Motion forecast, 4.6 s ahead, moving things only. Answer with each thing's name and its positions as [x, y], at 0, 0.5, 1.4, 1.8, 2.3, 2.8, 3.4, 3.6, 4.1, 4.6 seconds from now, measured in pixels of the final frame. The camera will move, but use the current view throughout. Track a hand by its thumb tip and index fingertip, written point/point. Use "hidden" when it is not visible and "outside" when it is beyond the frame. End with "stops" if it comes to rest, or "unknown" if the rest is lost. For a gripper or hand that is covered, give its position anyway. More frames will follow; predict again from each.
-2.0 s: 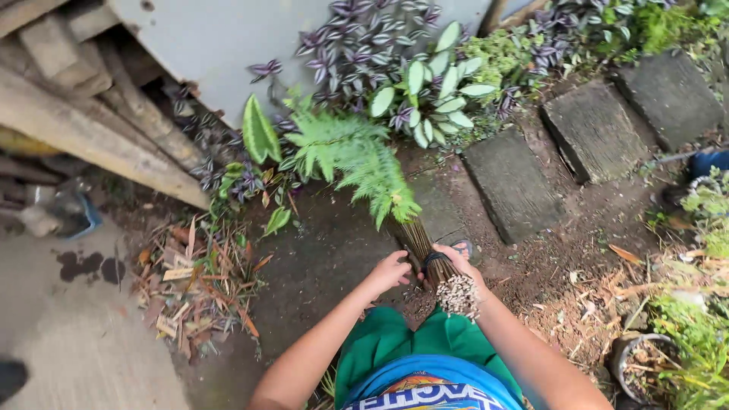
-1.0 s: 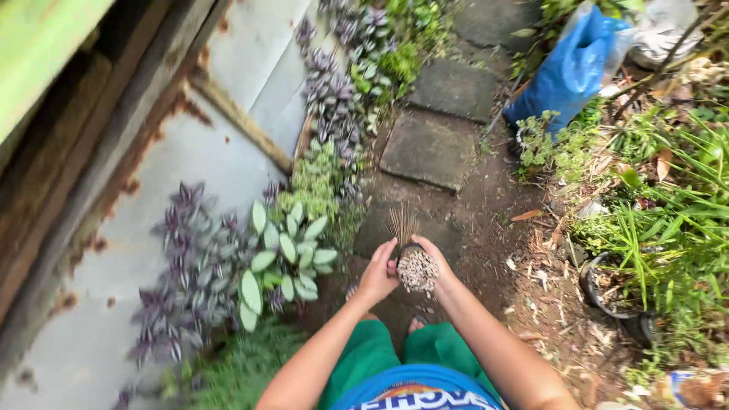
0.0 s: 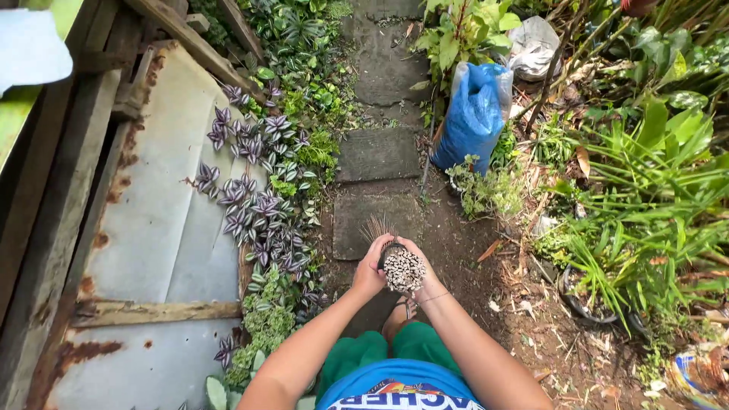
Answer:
brown stick broom: [392, 253] [403, 158] [372, 10] outside outside outside outside outside outside outside
left hand: [383, 265]/[390, 237] [392, 175]/[400, 144] [360, 26]/[368, 2] outside outside outside outside outside outside/[379, 2] outside
right hand: [403, 238]/[394, 244] [411, 150]/[400, 158] [377, 3]/[369, 10] outside outside outside outside outside outside/[385, 3] outside

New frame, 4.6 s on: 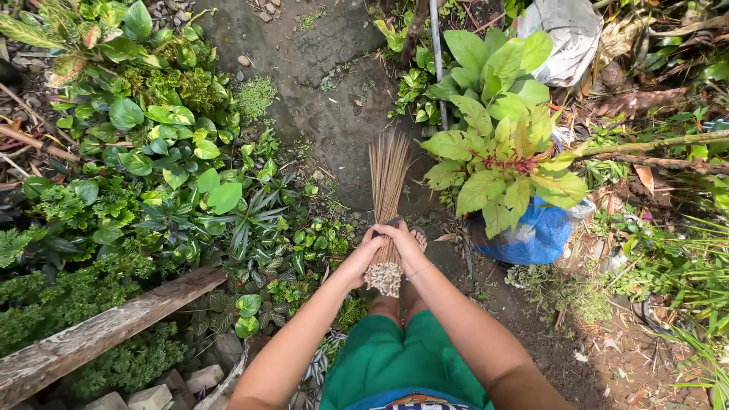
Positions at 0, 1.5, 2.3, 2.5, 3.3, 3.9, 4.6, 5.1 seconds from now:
brown stick broom: [386, 216] outside outside outside outside outside outside outside
left hand: [386, 240]/[389, 227] outside outside outside outside outside outside outside
right hand: [380, 226]/[384, 218] outside outside outside outside outside outside outside

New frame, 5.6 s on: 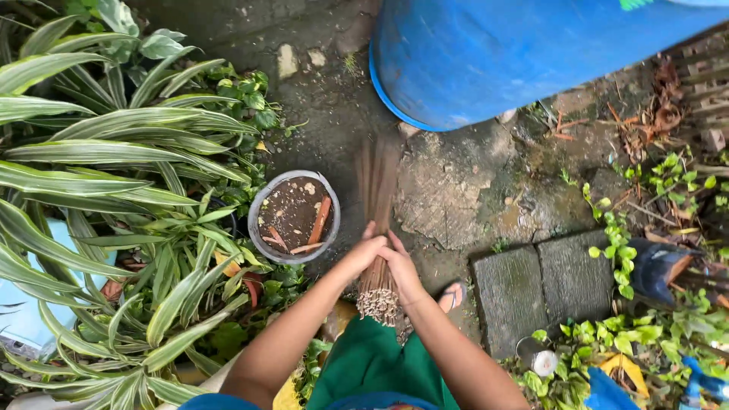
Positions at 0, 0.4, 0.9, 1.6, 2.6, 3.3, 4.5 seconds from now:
brown stick broom: [377, 233] [403, 206] [400, 235] [418, 256] [481, 293] [527, 273] [426, 234]
left hand: [385, 241]/[376, 224] [412, 225]/[392, 207] [414, 249]/[390, 234] [436, 269]/[411, 250] [481, 295]/[473, 291] [540, 278]/[514, 263] [440, 245]/[416, 225]
right hand: [382, 249]/[388, 232] [412, 235]/[412, 216] [415, 259]/[408, 237] [439, 277]/[430, 255] [496, 310]/[485, 295] [557, 295]/[536, 284] [445, 256]/[437, 234]

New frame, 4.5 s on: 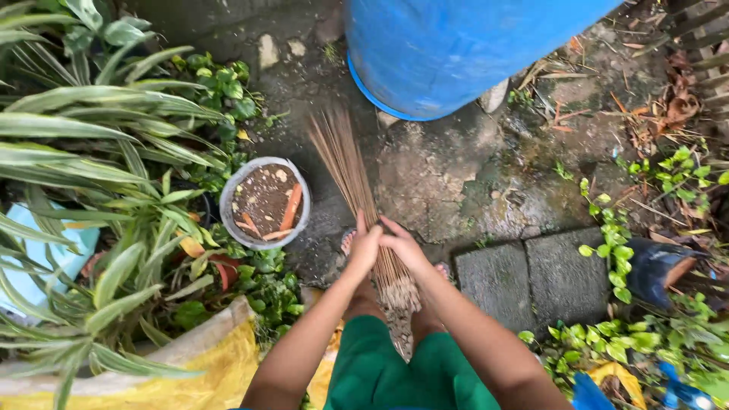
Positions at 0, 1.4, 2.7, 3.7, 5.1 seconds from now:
brown stick broom: [367, 216] [352, 210] [417, 286] [450, 315] [440, 90]
left hand: [380, 228]/[358, 207] [354, 218]/[352, 205] [421, 305]/[408, 286] [432, 324]/[437, 297] [441, 103]/[425, 84]
right hand: [381, 238]/[380, 217] [347, 227]/[361, 214] [426, 315]/[431, 290] [460, 307]/[446, 313] [462, 75]/[448, 82]

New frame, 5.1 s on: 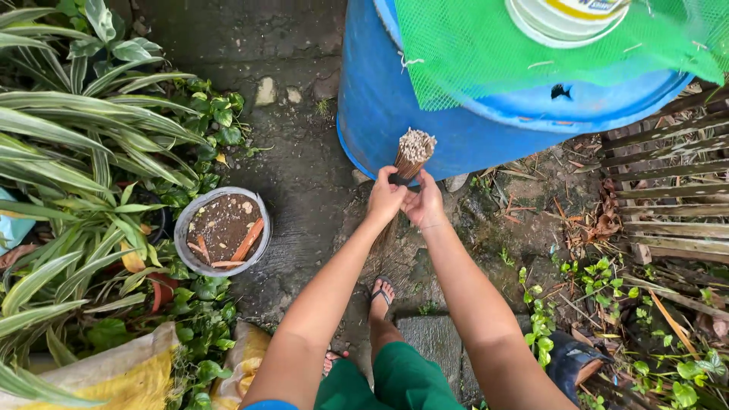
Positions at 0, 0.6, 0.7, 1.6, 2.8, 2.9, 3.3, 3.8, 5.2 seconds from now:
brown stick broom: [404, 177] [425, 181] [425, 181] [425, 181] [425, 181] [425, 181] [425, 181] [425, 181] [235, 224]
gray plastic pot of soil: [222, 231] [222, 231] [222, 231] [222, 231] [225, 308] [223, 305] [235, 311] stops
left hand: [403, 189]/[393, 169] [370, 200]/[355, 172] [344, 208]/[327, 186] [236, 260]/[231, 258] [223, 352]/[227, 351] [225, 349]/[227, 348] [244, 356]/[244, 357] [281, 277]/[284, 276] [241, 265]/[229, 237]
right hand: [424, 170]/[413, 171] [378, 202]/[371, 204] [351, 207]/[344, 211] [258, 230]/[260, 232] [263, 324]/[264, 324] [264, 323]/[266, 326] [255, 332]/[262, 334] [295, 263]/[294, 261] [246, 227]/[244, 237]

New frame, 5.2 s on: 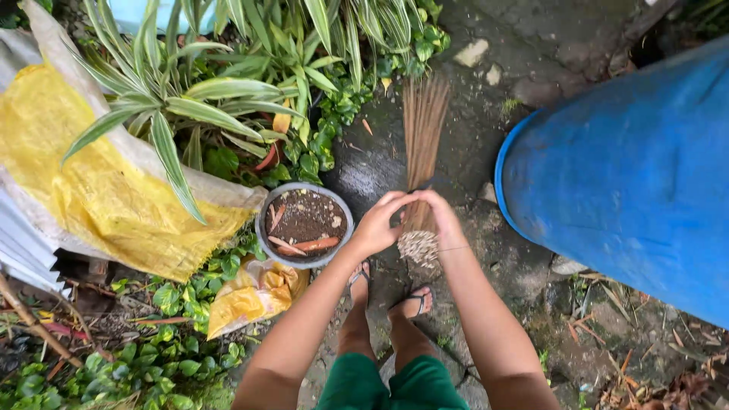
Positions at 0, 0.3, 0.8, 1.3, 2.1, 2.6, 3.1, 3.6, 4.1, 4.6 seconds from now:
brown stick broom: [420, 182] [380, 151] [395, 172] [383, 215] [387, 248] [405, 258] [386, 259] [380, 249] [452, 333] [426, 247]
left hand: [399, 225]/[416, 195] [356, 195]/[362, 177] [367, 201]/[373, 189] [369, 233]/[371, 223] [366, 247]/[371, 243] [372, 250]/[376, 248] [376, 271]/[376, 266] [381, 272]/[376, 255] [405, 298]/[407, 286] [404, 268]/[402, 254]
right hand: [422, 190]/[409, 196] [373, 177]/[378, 168] [385, 214]/[405, 187] [387, 269]/[405, 228] [382, 308]/[405, 263] [396, 303]/[421, 270] [381, 305]/[400, 271] [376, 320]/[394, 279] [428, 375]/[459, 345] [409, 296]/[434, 274]

